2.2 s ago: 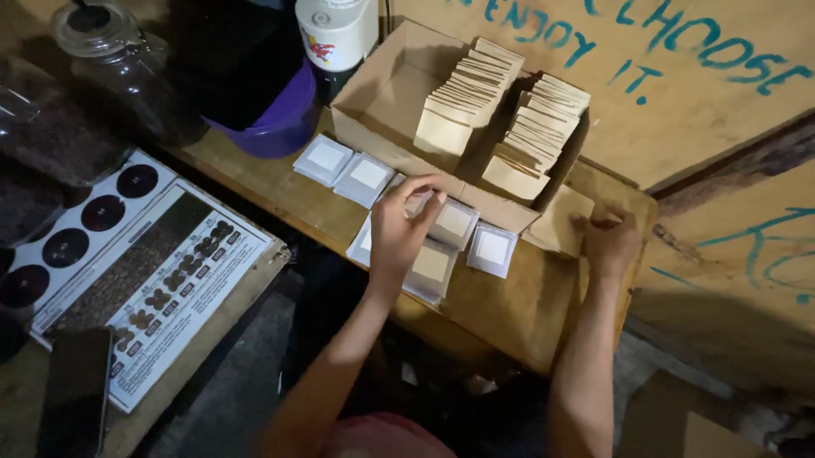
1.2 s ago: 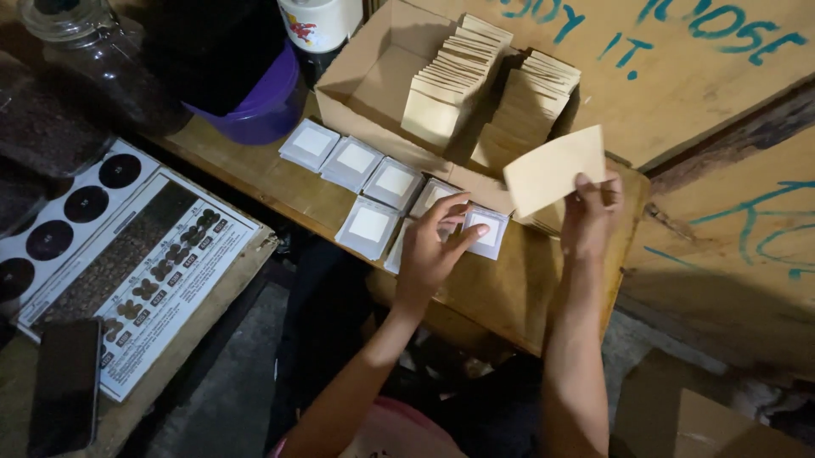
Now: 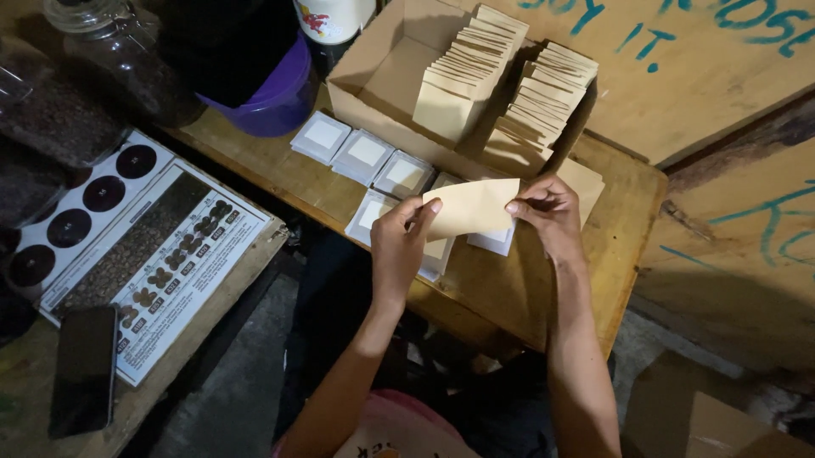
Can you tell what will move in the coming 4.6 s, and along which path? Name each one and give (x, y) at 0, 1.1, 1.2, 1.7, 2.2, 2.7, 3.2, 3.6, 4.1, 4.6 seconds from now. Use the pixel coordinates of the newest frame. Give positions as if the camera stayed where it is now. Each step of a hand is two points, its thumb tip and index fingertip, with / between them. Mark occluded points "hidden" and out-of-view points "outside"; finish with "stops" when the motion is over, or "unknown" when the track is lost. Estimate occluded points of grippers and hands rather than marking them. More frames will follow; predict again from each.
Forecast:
brown paper envelope: (471, 207) (469, 208) (470, 209) (467, 211) (470, 212) (477, 210) (480, 207) (483, 194) (455, 219) (436, 212)
left hand: (436, 203)/(439, 212) (442, 216)/(437, 212) (449, 219)/(441, 214) (453, 220)/(438, 214) (438, 208)/(437, 204) (449, 220)/(432, 199) (448, 220)/(430, 194) (440, 216)/(406, 179) (470, 234)/(412, 196) (445, 218)/(394, 183)
right hand: (504, 208)/(523, 195) (491, 213)/(502, 214) (490, 211)/(504, 213) (500, 230)/(491, 210) (505, 208)/(490, 206) (516, 207)/(504, 202) (523, 207)/(513, 210) (527, 211)/(512, 192) (459, 288)/(459, 235) (529, 238)/(533, 249)

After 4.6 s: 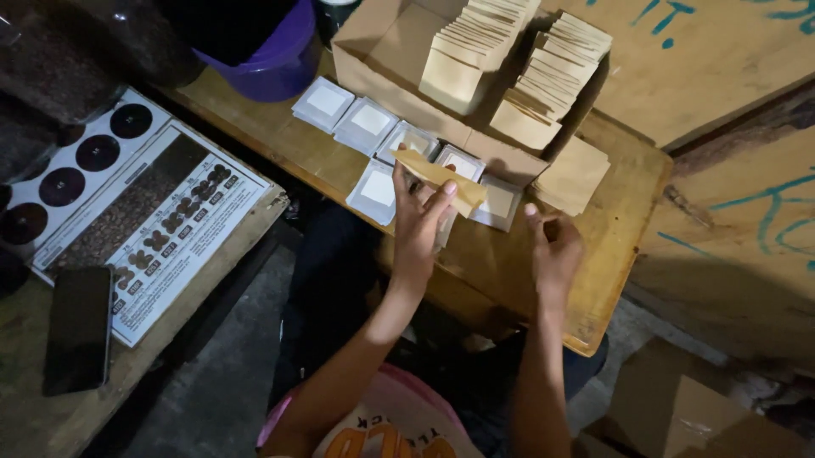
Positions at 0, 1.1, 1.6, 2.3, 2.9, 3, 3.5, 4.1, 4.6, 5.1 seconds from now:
brown paper envelope: (441, 177) (416, 172) (428, 181) (432, 185) (440, 189) (440, 190) (458, 194) (483, 111) (447, 65) (449, 78)
white drip coffee filter bag: (497, 204) (507, 200) (483, 206) (464, 199) hidden hidden hidden hidden hidden hidden
left hand: (451, 180)/(399, 146) (419, 172)/(376, 160) (435, 172)/(389, 157) (437, 178)/(388, 169) (443, 178)/(396, 175) (442, 177)/(395, 173) (426, 169)/(428, 181) (452, 115)/(444, 76) (420, 47)/(422, 46) (419, 81)/(414, 86)
right hand: (532, 209)/(535, 221) (503, 213)/(524, 204) (481, 216)/(484, 207) (475, 214)/(484, 206) (475, 224)/(465, 225) (475, 228)/(463, 222) (456, 221)/(512, 170) (518, 116)/(535, 110) (487, 58)/(474, 48) (485, 79)/(476, 71)

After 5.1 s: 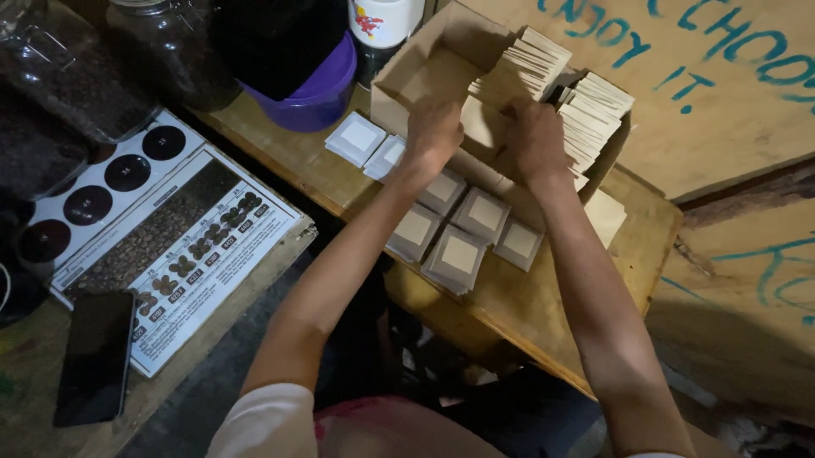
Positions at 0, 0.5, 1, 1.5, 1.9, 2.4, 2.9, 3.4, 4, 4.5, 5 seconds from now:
brown paper envelope: (605, 215) (605, 215) (605, 215) (605, 215) (647, 235) (647, 223) (591, 248) (585, 252) (577, 255) (578, 261) (603, 270)
left hand: (456, 125)/(451, 129) (457, 127)/(453, 132) (470, 123)/(471, 101) (527, 184)/(528, 160) (544, 202)/(543, 174) (584, 248)/(565, 206) (543, 235)/(526, 228) (527, 240)/(509, 234) (528, 246)/(511, 238) (521, 249)/(509, 241) (534, 253)/(521, 248)
right hand: (519, 127)/(510, 118) (524, 120)/(514, 109) (693, 167)/(659, 172) (599, 221)/(641, 212) (650, 219)/(677, 215) (640, 209)/(649, 212) (569, 236)/(581, 217) (563, 234)/(576, 203) (564, 231)/(583, 224) (558, 238)/(565, 231) (551, 239)/(565, 238)

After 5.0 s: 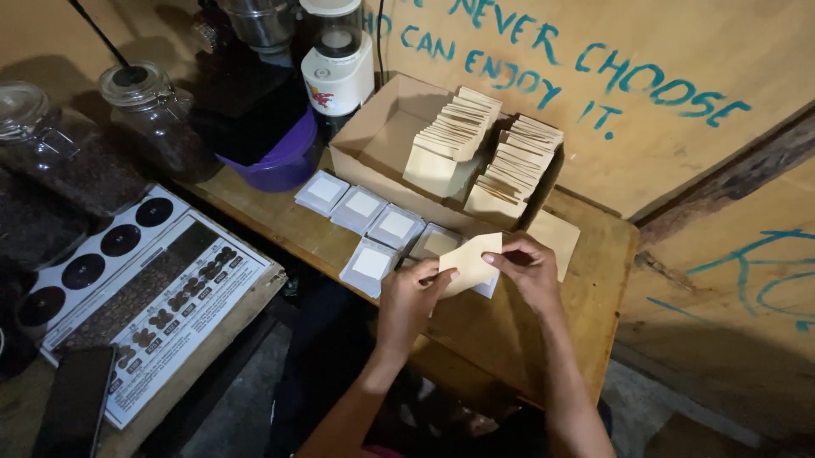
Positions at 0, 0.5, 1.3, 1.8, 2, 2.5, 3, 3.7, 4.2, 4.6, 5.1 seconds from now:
brown paper envelope: (470, 263) (469, 262) (468, 266) (469, 263) (469, 261) (476, 263) (469, 271) (466, 273) (461, 265) (456, 256) (445, 276)
left hand: (459, 271)/(450, 268) (453, 271)/(446, 270) (443, 267)/(433, 269) (445, 273)/(433, 263) (444, 282)/(441, 266) (445, 277)/(438, 259) (453, 281)/(449, 263) (441, 271)/(442, 264) (428, 270)/(432, 262) (437, 261)/(402, 230) (455, 276)/(431, 232)
right hand: (481, 259)/(493, 256) (492, 256)/(500, 259) (493, 267)/(481, 248) (501, 277)/(494, 249) (501, 272)/(495, 244) (502, 278)/(493, 255) (493, 283)/(485, 255) (502, 291)/(494, 260) (501, 282)/(500, 257) (463, 315)/(482, 271) (432, 339)/(447, 288)

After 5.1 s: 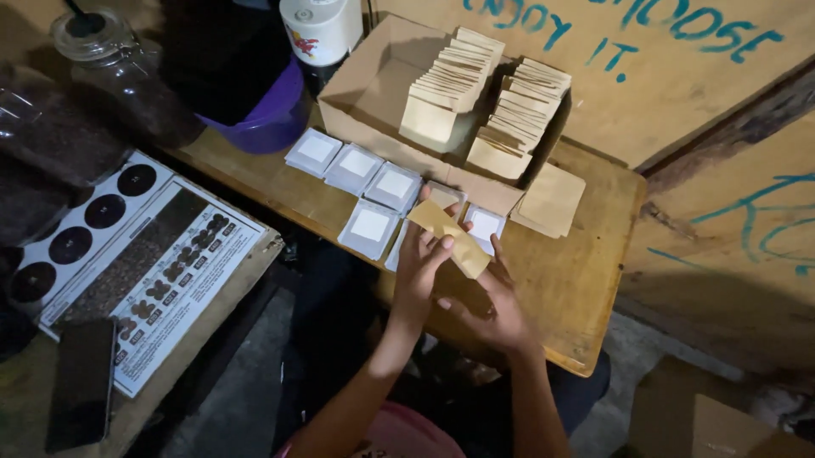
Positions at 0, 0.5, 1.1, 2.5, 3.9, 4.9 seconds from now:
brown paper envelope: (450, 238) (451, 239) (413, 221) (430, 217) (447, 236) (452, 235)
white drip coffee filter bag: (484, 228) (484, 228) (484, 228) (498, 238) (479, 257) hidden
left hand: (460, 237)/(433, 191) (474, 244)/(436, 197) (420, 221)/(387, 190) (431, 210)/(402, 197) (450, 218)/(414, 214) (432, 216)/(434, 210)
right hand: (437, 301)/(452, 249) (440, 295)/(454, 249) (490, 254)/(504, 236) (493, 254)/(501, 239) (490, 256)/(501, 245) (509, 255)/(524, 245)

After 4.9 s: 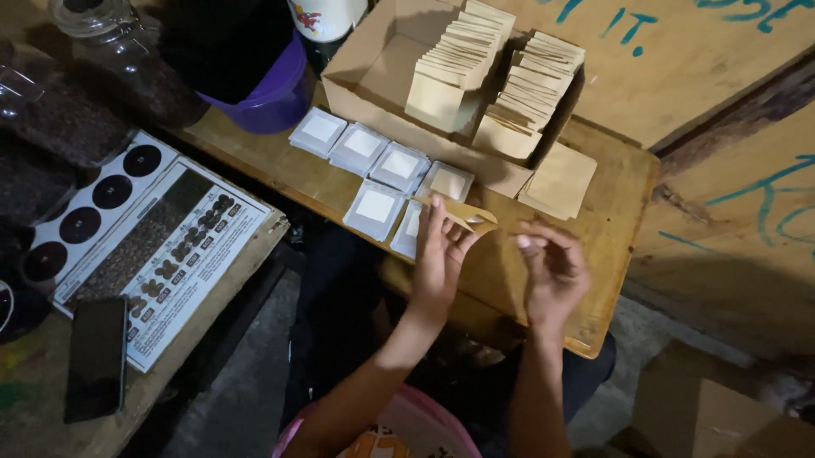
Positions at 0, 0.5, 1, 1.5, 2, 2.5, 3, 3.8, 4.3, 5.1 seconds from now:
brown paper envelope: (458, 214) (489, 232) (483, 221) (443, 111) (422, 100) (427, 103) stops
brown paper envelope: (562, 178) (562, 178) (562, 178) (562, 178) (562, 178) (562, 178) (562, 178) (562, 178) (562, 178) (599, 177)
left hand: (437, 193)/(440, 189) (450, 209)/(472, 219) (478, 207)/(479, 197) (433, 89)/(441, 79) (406, 75)/(411, 70) (407, 93)/(409, 75) (396, 83)/(392, 57) (431, 170)/(425, 151) (451, 188)/(448, 172) (496, 233)/(486, 212)
right hand: (516, 234)/(532, 223) (489, 240)/(500, 221) (500, 220)/(504, 211) (485, 114)/(482, 99) (462, 102)/(463, 99) (459, 112)/(462, 109) (498, 99)/(490, 90) (598, 159)/(613, 152) (578, 172)/(614, 158) (616, 152)/(615, 153)

